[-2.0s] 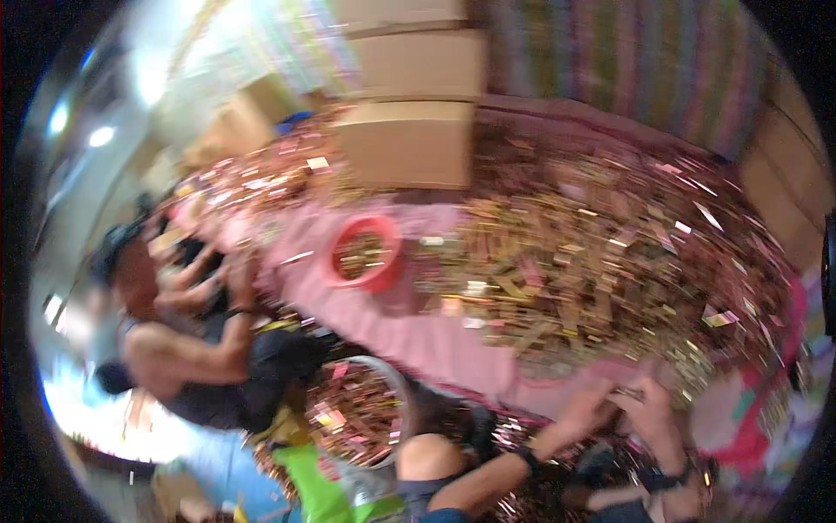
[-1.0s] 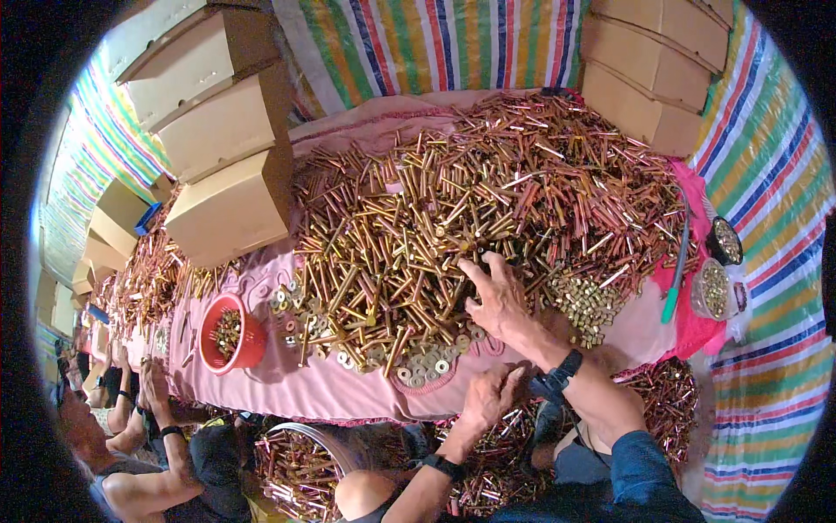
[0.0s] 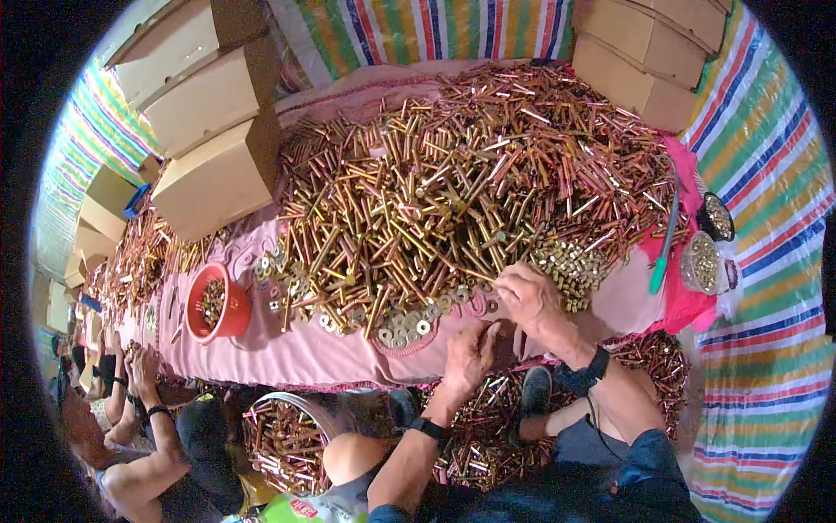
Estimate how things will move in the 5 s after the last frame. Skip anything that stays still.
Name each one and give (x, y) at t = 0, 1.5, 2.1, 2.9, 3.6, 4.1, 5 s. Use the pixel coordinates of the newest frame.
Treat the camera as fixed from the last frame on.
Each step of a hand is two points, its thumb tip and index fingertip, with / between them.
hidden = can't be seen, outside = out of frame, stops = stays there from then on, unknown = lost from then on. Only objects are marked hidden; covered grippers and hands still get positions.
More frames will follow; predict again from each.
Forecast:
long brass-coloured bolt: (479, 276) (515, 317) (511, 319) (481, 326) (475, 334) (468, 323) (480, 322)
left hand: (497, 327)/(491, 330) (479, 292)/(466, 302) (474, 286)/(464, 293) (483, 338)/(485, 319) (484, 331)/(472, 304) (478, 325)/(479, 314) (487, 327)/(484, 314)
right hand: (501, 289)/(500, 285) (509, 323)/(508, 319) (507, 320)/(507, 315) (492, 307)/(493, 307) (512, 335)/(513, 325) (566, 267)/(573, 272) (505, 304)/(504, 301)

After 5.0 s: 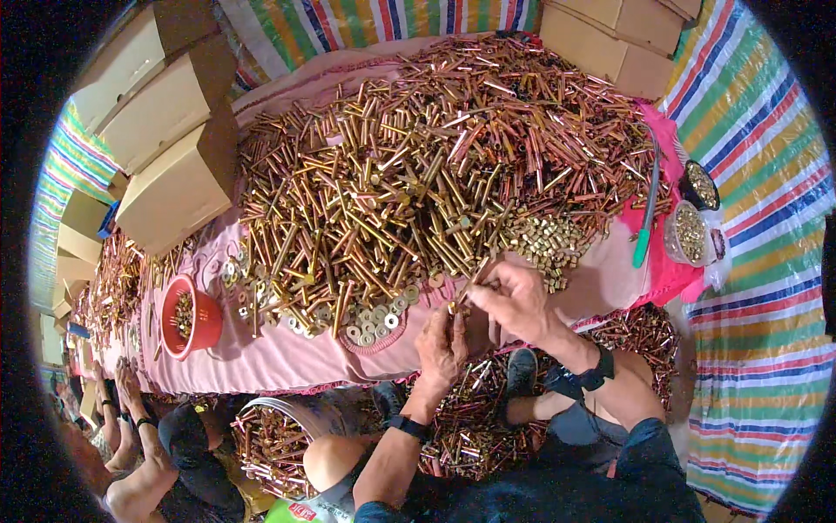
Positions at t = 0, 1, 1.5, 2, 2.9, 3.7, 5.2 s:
right hand: (475, 291)/(475, 287) (478, 315)/(474, 304) (465, 309)/(459, 299) (463, 314)/(455, 302) (462, 315)/(451, 301) (455, 324)/(458, 309) (463, 327)/(464, 311)

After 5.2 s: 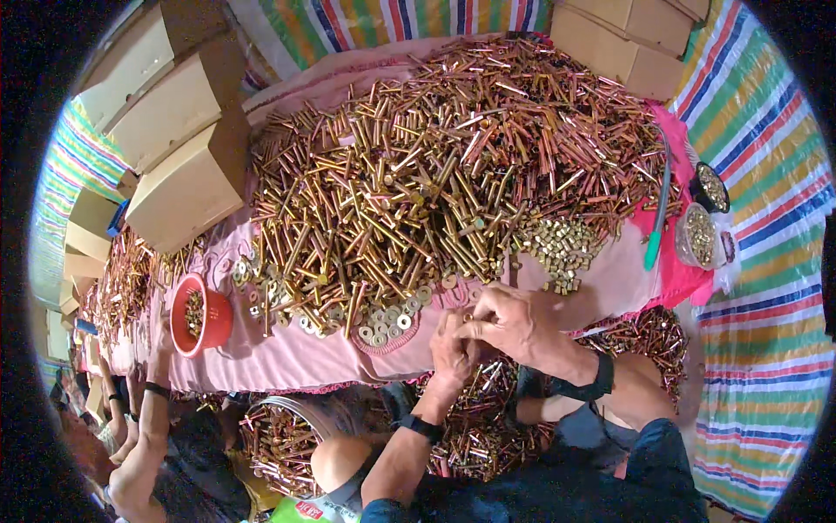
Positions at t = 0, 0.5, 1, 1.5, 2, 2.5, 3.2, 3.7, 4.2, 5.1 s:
long brass-coloured bolt: hidden hidden hidden (461, 320) (446, 307) (444, 320) (452, 313) (462, 314) (461, 310) (456, 322)
copper-coloured anchor sleeve: hidden hidden hidden hidden hidden hidden hidden (534, 193) (470, 268) hidden
left hand: (473, 328)/(472, 313) (471, 330)/(468, 318) (484, 330)/(471, 343) (448, 298)/(463, 297) (453, 311)/(449, 307) (453, 317)/(451, 313) (468, 319)/(451, 295) (468, 319)/(463, 309) (466, 316)/(462, 305) (468, 327)/(458, 307)
right hand: (473, 329)/(475, 314) (466, 333)/(472, 323) (473, 237)/(475, 217) (466, 326)/(471, 313) (476, 299)/(478, 292) (448, 304)/(458, 314) (533, 198)/(547, 195) (527, 203)/(539, 214) (468, 290)/(462, 302) (458, 323)/(456, 299)

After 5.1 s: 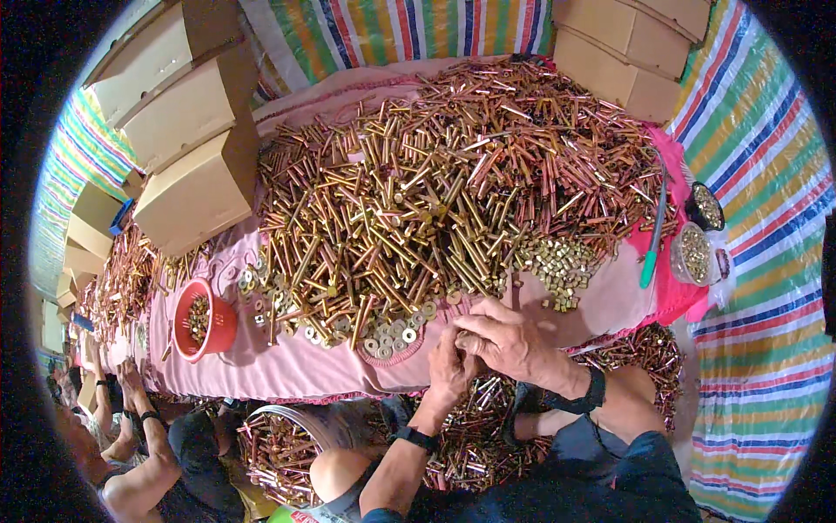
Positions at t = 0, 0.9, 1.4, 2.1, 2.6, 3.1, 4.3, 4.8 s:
long brass-coloured bolt: (461, 336) (458, 338) (456, 334) (459, 334) (461, 329) (477, 327) (477, 316) (482, 325)
small brass hex nut: hidden hidden (472, 299) (463, 331) (462, 327) hidden hidden hidden
left hand: (471, 341)/(462, 322) (467, 336)/(462, 330) (463, 333)/(461, 329) (463, 341)/(460, 331) (465, 348)/(464, 328) (483, 345)/(475, 324) (482, 327)/(476, 302) (470, 338)/(467, 330)
right hand: (464, 336)/(462, 313) (460, 297)/(460, 294) (469, 307)/(463, 299) (461, 337)/(452, 324) (460, 339)/(464, 322) (475, 334)/(472, 326) (473, 330)/(474, 316) (469, 326)/(480, 319)

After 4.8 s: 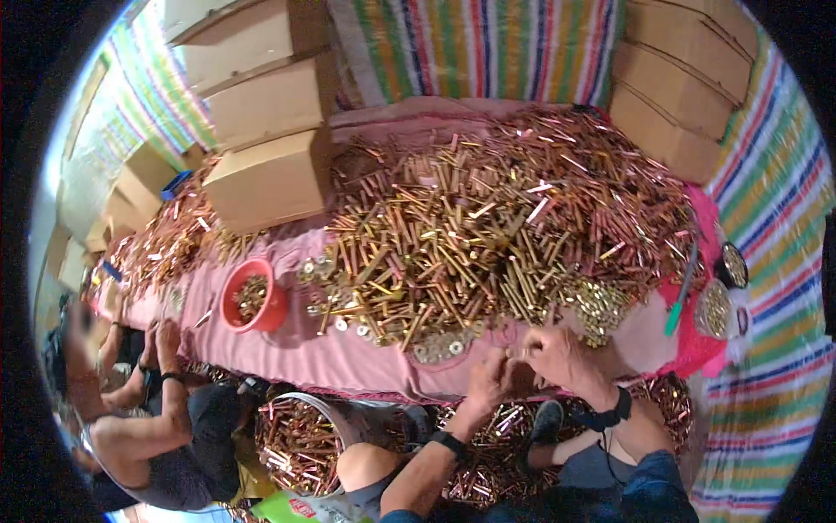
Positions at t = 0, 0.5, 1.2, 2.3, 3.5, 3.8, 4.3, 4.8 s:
long brass-coloured bolt: hidden hidden (502, 328) (482, 356) (491, 356) (496, 355) (484, 353) (496, 356)
copper-coloured anchor sleeve: hidden hidden hidden hidden hidden hidden (561, 289) (517, 342)
left hand: (503, 364)/(502, 357) (509, 367)/(505, 384) (494, 350)/(497, 350) (487, 361)/(489, 349) (494, 360)/(494, 355) (503, 356)/(503, 352) (492, 355)/(491, 352) (503, 360)/(501, 351)
right hand: (507, 353)/(517, 348) (507, 324)/(525, 322) (509, 349)/(521, 346) (486, 341)/(493, 350) (522, 333)/(524, 335) (583, 272)/(593, 282) (572, 301)/(573, 298) (530, 331)/(524, 326)

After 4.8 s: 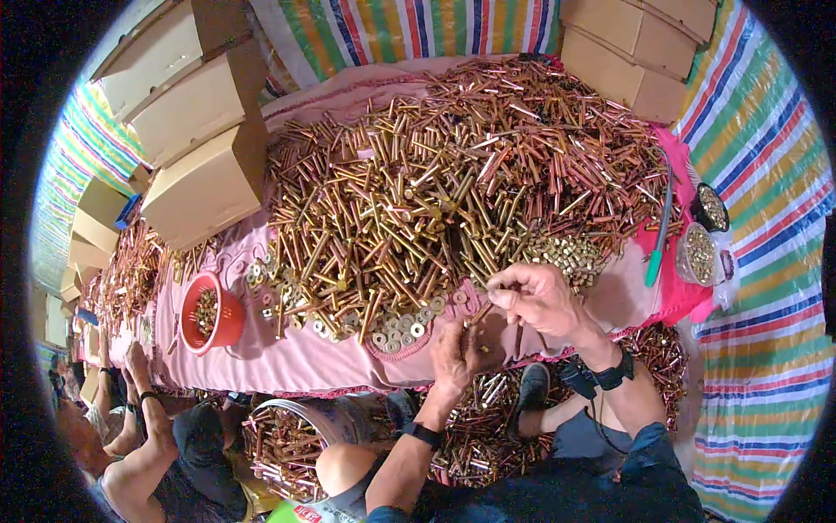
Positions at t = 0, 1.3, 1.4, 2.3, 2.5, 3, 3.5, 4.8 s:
right hand: (495, 297)/(489, 292) (490, 350)/(494, 343) (486, 346)/(489, 336) (474, 328)/(463, 315) (475, 326)/(465, 314) (481, 320)/(470, 308) (472, 329)/(466, 318) (486, 317)/(477, 308)

